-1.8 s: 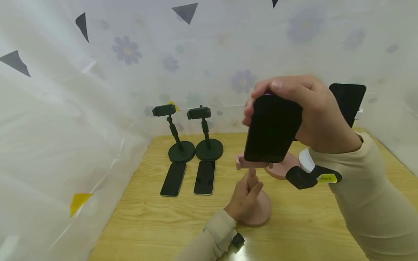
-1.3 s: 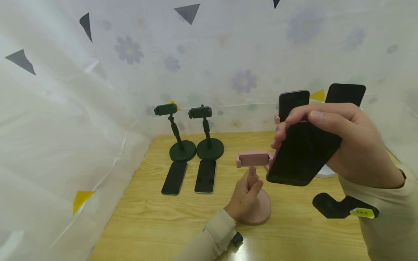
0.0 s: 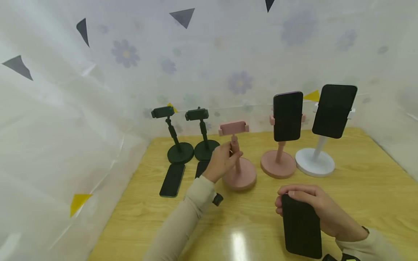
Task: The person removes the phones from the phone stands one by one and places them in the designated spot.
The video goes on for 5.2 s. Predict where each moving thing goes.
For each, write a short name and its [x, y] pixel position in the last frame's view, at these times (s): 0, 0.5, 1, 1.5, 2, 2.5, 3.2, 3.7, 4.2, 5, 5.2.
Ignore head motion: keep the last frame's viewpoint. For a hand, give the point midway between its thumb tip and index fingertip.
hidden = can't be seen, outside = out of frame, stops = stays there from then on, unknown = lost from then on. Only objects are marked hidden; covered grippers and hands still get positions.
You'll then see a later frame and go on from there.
black-screen phone with purple edge: [302, 225] [297, 231] [298, 233] [287, 232] [253, 198] [241, 180] [237, 180] [237, 181] [234, 180] [240, 180] [240, 180]
pink phone stand: [237, 158] [232, 138] [236, 135] stops
left hand: [243, 151] [236, 129] [240, 129] [232, 131] [222, 145] [219, 155] [218, 161] [220, 166] [222, 170] [250, 161] [262, 153]
right hand: [287, 193] [280, 207] [282, 218] [270, 213] [246, 176] [241, 160] [240, 157] [241, 191] [236, 189] [278, 205] [296, 207]

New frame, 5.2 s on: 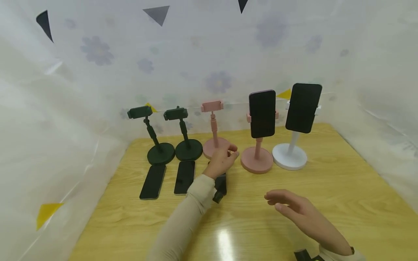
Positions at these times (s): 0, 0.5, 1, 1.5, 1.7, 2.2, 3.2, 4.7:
black-screen phone with purple edge: [263, 114] [263, 114] [263, 115] [261, 121] [257, 125] [237, 135] [234, 178] [235, 171]
pink phone stand: [258, 148] [258, 148] [258, 149] [260, 155] [258, 157] [239, 172] [236, 211] [237, 204]
left hand: [240, 150] [262, 139] [267, 138] [270, 142] [265, 144] [248, 156] [248, 181] [252, 180]
right hand: [271, 200] [278, 200] [277, 201] [277, 201] [280, 199] [273, 200] [259, 202] [243, 147]

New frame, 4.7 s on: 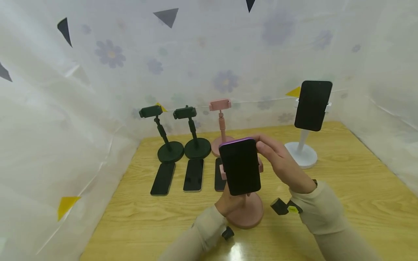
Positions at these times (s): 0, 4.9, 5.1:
black-screen phone with purple edge: [241, 167] [239, 159] [239, 158]
right hand: [250, 144] [229, 120] [230, 120]

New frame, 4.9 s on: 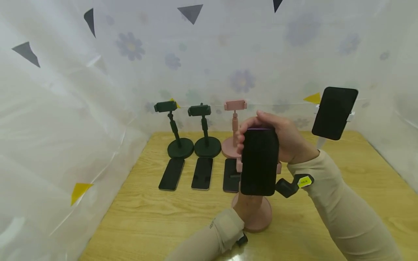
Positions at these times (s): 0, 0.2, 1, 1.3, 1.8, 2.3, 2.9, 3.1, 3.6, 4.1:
black-screen phone with purple edge: [259, 162] [259, 161] [260, 158] [260, 158] [260, 156] [260, 156] [260, 154] stops
right hand: [251, 121] [252, 121] [253, 118] [252, 118] [252, 116] [253, 115] [253, 113] stops

